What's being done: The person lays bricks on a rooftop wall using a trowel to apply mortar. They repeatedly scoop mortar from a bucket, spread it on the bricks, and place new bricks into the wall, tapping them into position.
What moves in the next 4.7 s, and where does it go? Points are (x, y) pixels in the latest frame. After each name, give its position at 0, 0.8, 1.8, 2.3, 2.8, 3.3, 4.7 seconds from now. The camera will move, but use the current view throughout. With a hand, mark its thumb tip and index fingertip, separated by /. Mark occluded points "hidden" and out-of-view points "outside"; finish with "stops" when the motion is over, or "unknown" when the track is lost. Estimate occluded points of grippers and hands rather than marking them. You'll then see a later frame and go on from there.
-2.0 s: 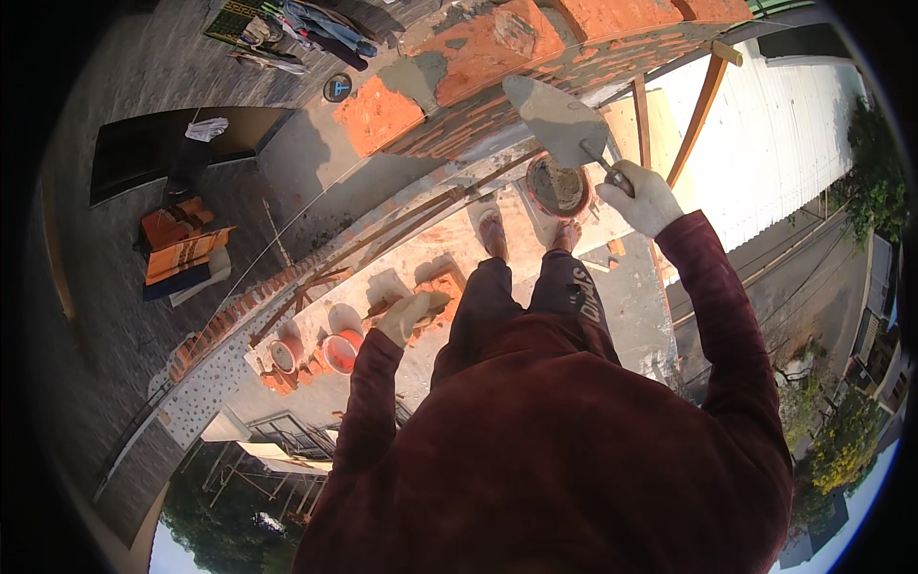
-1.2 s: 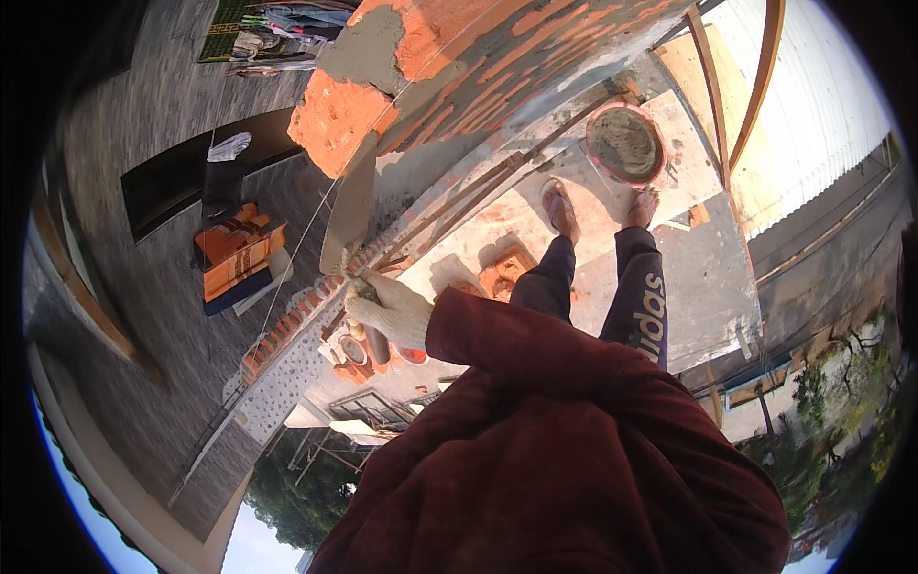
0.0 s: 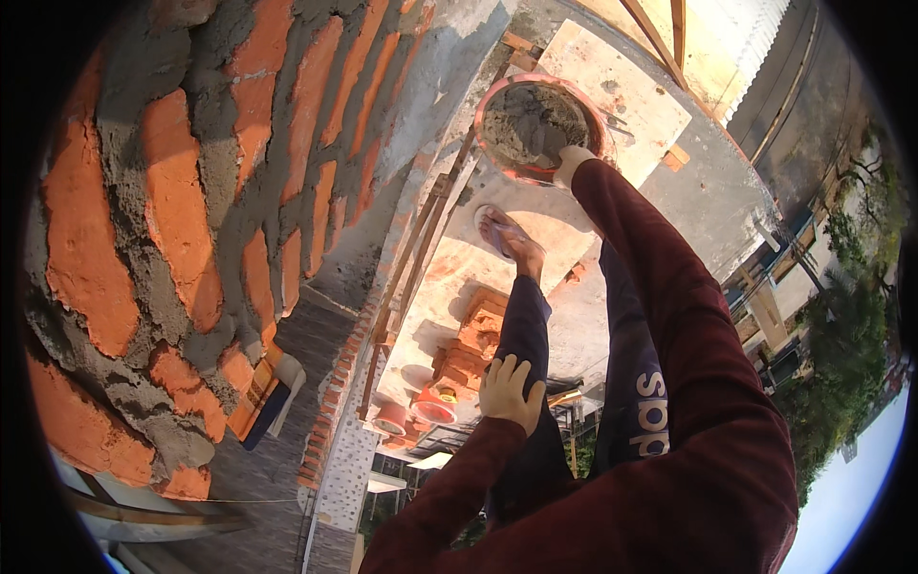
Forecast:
steel trowel with wooden handle: (546, 138) (820, 274) hidden hidden hidden hidden (596, 187)

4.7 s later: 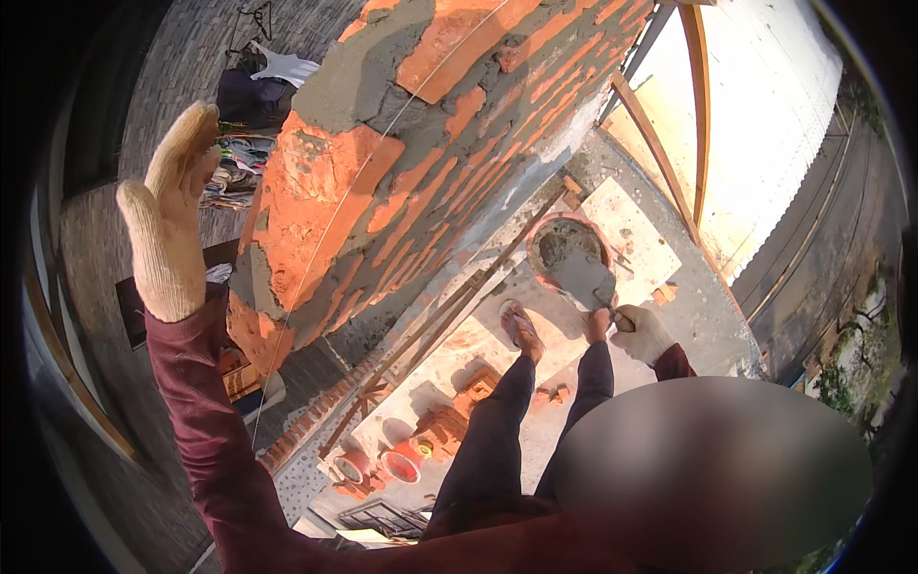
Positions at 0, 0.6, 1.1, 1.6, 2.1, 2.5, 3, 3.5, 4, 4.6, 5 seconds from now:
steel trowel with wooden handle: (592, 287) (476, 13) (435, 101) (376, 126) outside outside (429, 295) (369, 325) (489, 175) (619, 181) (572, 232)
left hand: (105, 218)/(187, 129) (275, 30)/(366, 21) (279, 7)/(393, 7) (307, 5)/outside (261, 2)/(344, 6) (77, 232)/(149, 130) (410, 446)/(435, 448) (421, 444)/(440, 443) (489, 453)/(480, 434) (535, 439)/(520, 410) (534, 428)/(519, 399)
right hand: (609, 335)/(609, 324) (617, 208)/(637, 151) (538, 232)/(571, 223) (481, 254)/(492, 234) (657, 58)/(683, 64) outside (469, 280)/(418, 311) (386, 360)/(358, 387) (555, 219)/(564, 196) (655, 231)/(664, 217) (583, 264)/(586, 261)

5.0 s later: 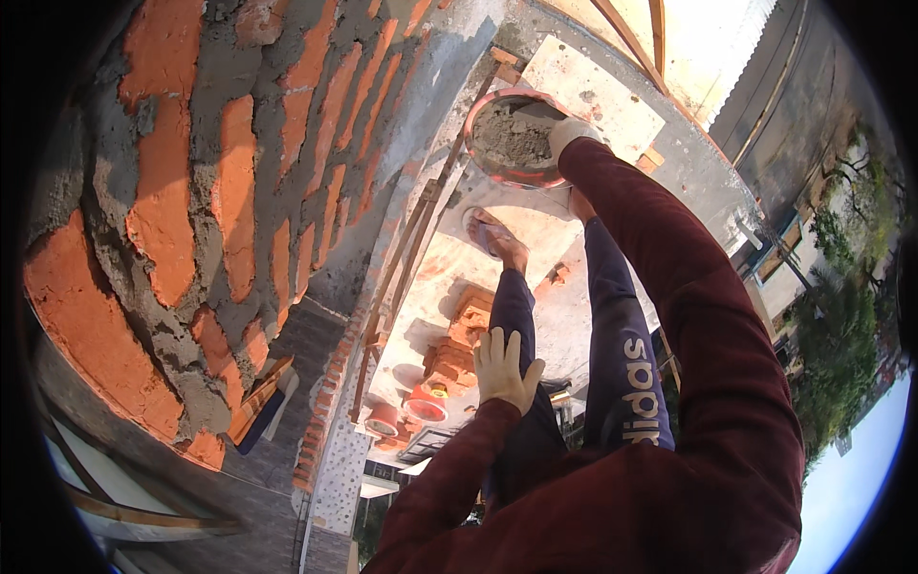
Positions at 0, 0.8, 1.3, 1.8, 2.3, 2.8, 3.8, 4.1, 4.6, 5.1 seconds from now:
steel trowel with wooden handle: (536, 115) (527, 147) (567, 191) hidden hidden hidden hidden (609, 127) (537, 135) (572, 181)
left hand: (540, 364)/(516, 334) (518, 366)/(502, 337) (472, 543)/(509, 467) unknown
right hand: (558, 152)/(561, 147) (549, 182)/(551, 178) (612, 257)/(603, 234) unknown

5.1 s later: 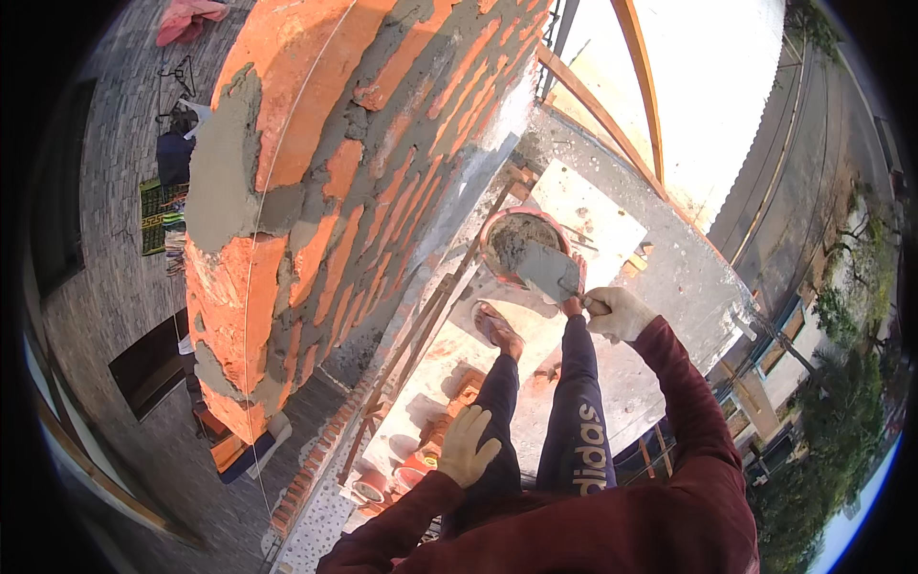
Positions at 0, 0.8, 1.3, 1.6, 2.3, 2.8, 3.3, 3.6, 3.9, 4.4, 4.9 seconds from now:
steel trowel with wooden handle: (554, 277) hidden outside outside outside hidden hidden hidden (676, 15) (588, 211) (597, 224)
left hand: (497, 441)/(485, 410) (442, 423)/(451, 412) (456, 414)/(457, 401) (457, 404)/(461, 393) (471, 429)/(480, 430) (453, 446)/(468, 441) (467, 451)/(478, 450) (462, 460)/(473, 457) (491, 483)/(501, 477) (548, 456)/(515, 444) (500, 466)/(465, 447)
right hand: (593, 322)/(591, 314) outside outside outside unknown

